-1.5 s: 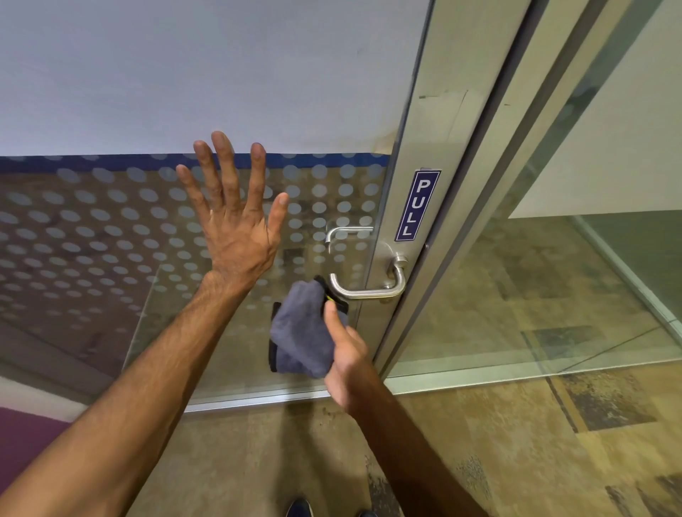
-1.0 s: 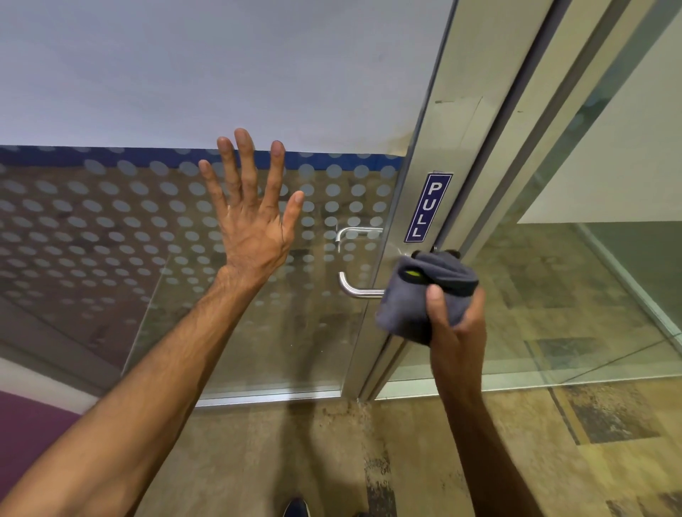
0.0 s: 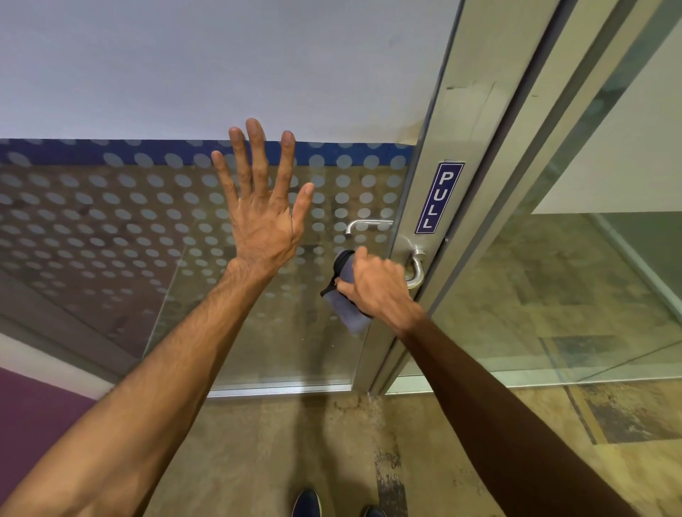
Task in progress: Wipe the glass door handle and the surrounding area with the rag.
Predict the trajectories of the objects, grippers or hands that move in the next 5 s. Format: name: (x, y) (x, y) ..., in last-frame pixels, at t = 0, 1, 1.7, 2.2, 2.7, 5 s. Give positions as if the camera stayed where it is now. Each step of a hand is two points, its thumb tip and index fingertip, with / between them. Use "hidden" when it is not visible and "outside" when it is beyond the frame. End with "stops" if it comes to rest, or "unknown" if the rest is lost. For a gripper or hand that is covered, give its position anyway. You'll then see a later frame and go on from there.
gray-purple rag with black trim: (345, 294) (385, 282) (409, 298) (398, 307) (384, 303) (376, 332)
left hand: (307, 175)/(277, 130) (307, 176)/(278, 130) (304, 177)/(276, 131) (305, 175)/(276, 131) (305, 174)/(272, 128) (346, 296)/(353, 292)
right hand: (337, 277)/(359, 264) (407, 298)/(386, 266) (397, 313)/(423, 283) (417, 301)/(404, 294) (399, 300)/(387, 290) (412, 327)/(375, 315)

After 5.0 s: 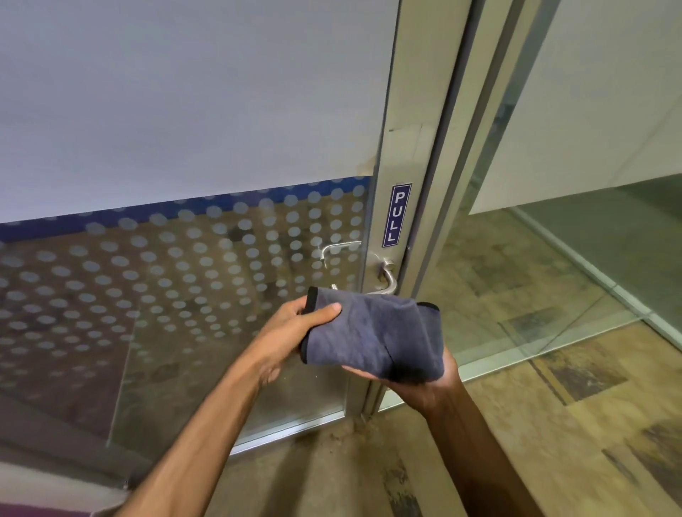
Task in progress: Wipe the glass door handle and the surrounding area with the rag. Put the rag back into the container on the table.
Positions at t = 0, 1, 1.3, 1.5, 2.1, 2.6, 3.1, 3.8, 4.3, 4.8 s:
gray-purple rag with black trim: (373, 335) outside outside outside hidden hidden hidden hidden outside outside
left hand: (343, 309)/(345, 305) outside/(546, 471) outside outside unknown
right hand: (401, 324)/(369, 321) outside outside outside unknown

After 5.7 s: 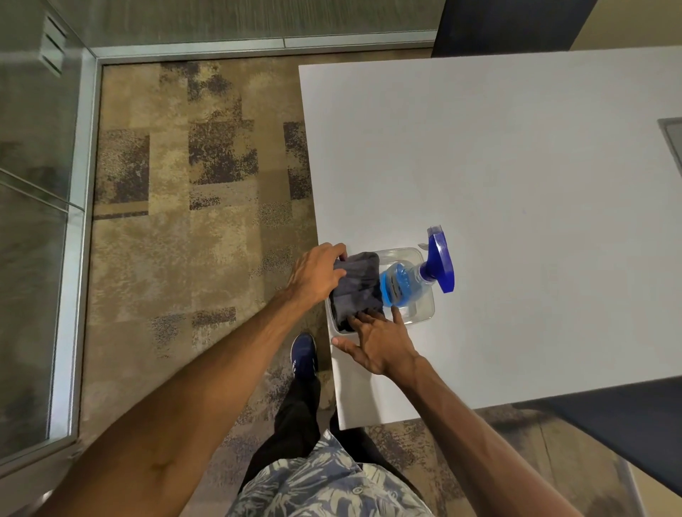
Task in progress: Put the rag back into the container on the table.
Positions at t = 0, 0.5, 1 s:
left hand: (344, 270)/(341, 259) (342, 266)/(341, 258) (345, 272)/(334, 247)

